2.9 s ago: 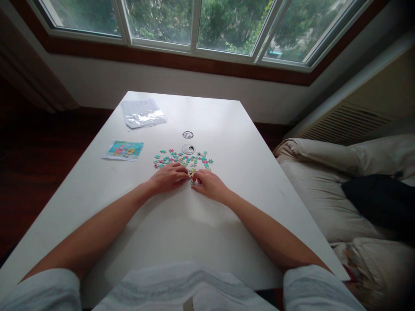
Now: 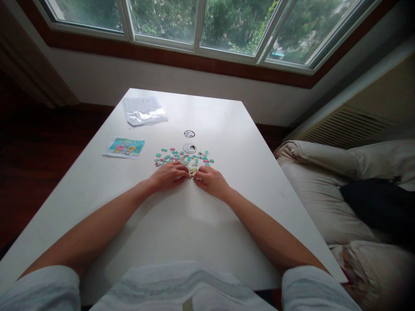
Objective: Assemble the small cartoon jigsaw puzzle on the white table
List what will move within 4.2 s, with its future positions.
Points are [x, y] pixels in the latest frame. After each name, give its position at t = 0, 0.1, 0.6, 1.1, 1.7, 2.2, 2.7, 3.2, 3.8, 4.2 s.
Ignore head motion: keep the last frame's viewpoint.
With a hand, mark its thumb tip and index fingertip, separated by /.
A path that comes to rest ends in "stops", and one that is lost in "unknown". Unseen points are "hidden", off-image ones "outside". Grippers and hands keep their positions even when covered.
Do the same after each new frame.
left hand: [186, 178]/[190, 180] [186, 178]/[190, 180] [186, 177]/[190, 180] [181, 189]/[186, 183] [179, 194]/[184, 183] [186, 201]/[192, 190] [189, 208]/[195, 195] [192, 214]/[199, 201] [190, 211]/[197, 201] [188, 209]/[196, 199]
right hand: [196, 180]/[194, 180] [196, 180]/[193, 180] [195, 179]/[194, 181] [195, 180]/[197, 183] [192, 182]/[192, 184] [194, 172]/[193, 174] [179, 165]/[178, 162] [179, 165]/[178, 163] [181, 164]/[178, 162] [182, 164]/[180, 163]

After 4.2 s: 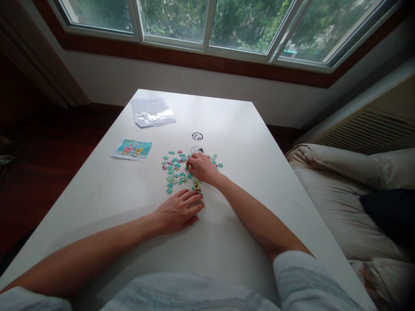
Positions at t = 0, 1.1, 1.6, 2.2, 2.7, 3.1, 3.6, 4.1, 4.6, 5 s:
assembled yellow cartoon puzzle section: [197, 186] [197, 186] [197, 184] [197, 184] [197, 185] [197, 184] [197, 185] [197, 185] [198, 190] [202, 194]
teal jigsaw piece: [188, 167] [188, 168] [190, 172] [192, 179] [191, 178] [194, 177] [194, 179] [194, 179] [186, 176] [186, 177]
left hand: [196, 217]/[204, 207] [196, 217]/[204, 207] [192, 211]/[199, 204] [192, 211]/[199, 203] [192, 210]/[200, 203] [192, 210]/[200, 203] [192, 210]/[200, 203] [192, 211]/[200, 203] [193, 215]/[200, 208] [196, 226]/[203, 217]
right hand: [190, 168]/[187, 167] [188, 171]/[186, 169] [194, 175]/[189, 172] [195, 179]/[192, 180] [195, 178]/[192, 181] [198, 177]/[195, 177] [195, 180]/[200, 179] [195, 180]/[200, 178] [185, 181]/[182, 177] [185, 180]/[183, 177]

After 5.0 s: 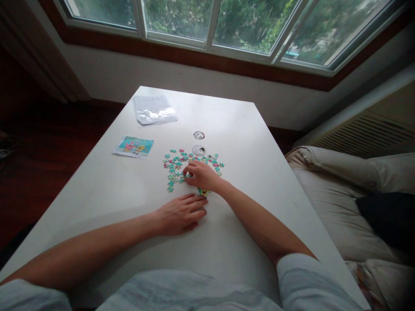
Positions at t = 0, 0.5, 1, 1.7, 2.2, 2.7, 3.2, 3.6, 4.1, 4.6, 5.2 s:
assembled yellow cartoon puzzle section: [204, 194] [205, 194] [202, 198] [201, 200] [201, 200] [201, 200] [201, 200] [201, 200] [202, 200] [203, 187] [201, 185]
left hand: [198, 224]/[205, 216] [197, 224]/[204, 217] [196, 213]/[201, 209] [186, 198]/[187, 190] [189, 197]/[191, 187] [188, 194]/[191, 187] [188, 194]/[191, 187] [188, 194]/[191, 186] [193, 201]/[200, 196] [197, 207]/[205, 195] [195, 202]/[203, 192]
right hand: [187, 179]/[184, 176] [185, 182]/[183, 178] [189, 169]/[188, 165] [202, 156]/[201, 157] [206, 155]/[204, 155] [187, 162]/[185, 157] [185, 162]/[184, 159] [193, 159]/[190, 159] [219, 157]/[216, 157] [209, 166]/[207, 163] [211, 163]/[207, 161]

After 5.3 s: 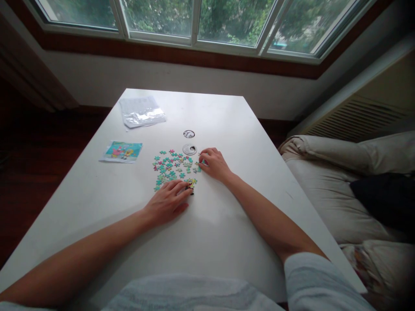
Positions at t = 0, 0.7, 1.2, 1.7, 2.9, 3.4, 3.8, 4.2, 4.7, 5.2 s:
pale green jigsaw piece: hidden [201, 164] [191, 169] [188, 175] [202, 165] [200, 168] [203, 163] stops
left hand: [186, 203]/[193, 192] [183, 198]/[190, 188] [182, 197]/[188, 186] [181, 197]/[187, 185] [183, 198]/[189, 189] [185, 202]/[191, 188] [189, 209]/[195, 193] [185, 201]/[192, 190] [182, 197]/[189, 190] [182, 196]/[188, 188]
right hand: [200, 164]/[199, 163] [200, 166]/[199, 164] [198, 169]/[190, 169] [191, 178]/[190, 179] [202, 167]/[203, 168] [201, 172]/[199, 169] [202, 165]/[200, 164] [204, 161]/[202, 160] [217, 164]/[217, 161] [217, 164]/[217, 162]

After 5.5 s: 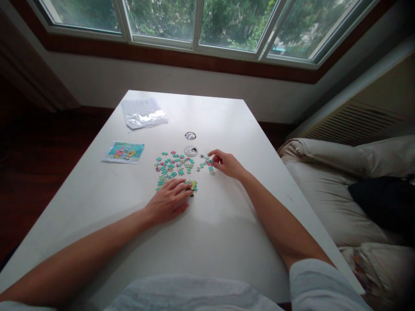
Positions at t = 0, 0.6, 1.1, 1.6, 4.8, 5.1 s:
assembled yellow cartoon puzzle section: [193, 187] [189, 182] [190, 183] [189, 182] [184, 184] [188, 182]
turquoise jigsaw piece: [211, 160] [198, 174] [194, 178] [194, 179] [192, 183] [196, 183]
right hand: [213, 164]/[209, 158] [199, 177]/[201, 174] [197, 179]/[191, 178] [195, 180]/[196, 180] [185, 183]/[186, 179] [197, 168]/[197, 171]

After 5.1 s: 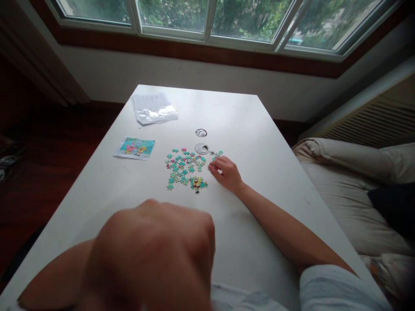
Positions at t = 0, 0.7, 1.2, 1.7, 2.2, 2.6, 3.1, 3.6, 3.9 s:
jigsaw piece with dark marking: [212, 153] [212, 153] [212, 153] [212, 153] [213, 152] [214, 153] [206, 180] [199, 184] [200, 183]
left hand: [151, 304]/[170, 278] [194, 194]/[200, 190] [193, 195]/[202, 189] [185, 183]/[191, 177] [185, 182]/[191, 177] [187, 183]/[194, 179] [191, 189]/[200, 185] stops
right hand: [211, 167]/[210, 170] [225, 157]/[222, 153] [229, 156]/[223, 152] [226, 156]/[224, 153] [214, 152]/[214, 150] [215, 153]/[212, 151] [209, 183]/[206, 181] [200, 186]/[198, 185] [201, 185]/[197, 185]

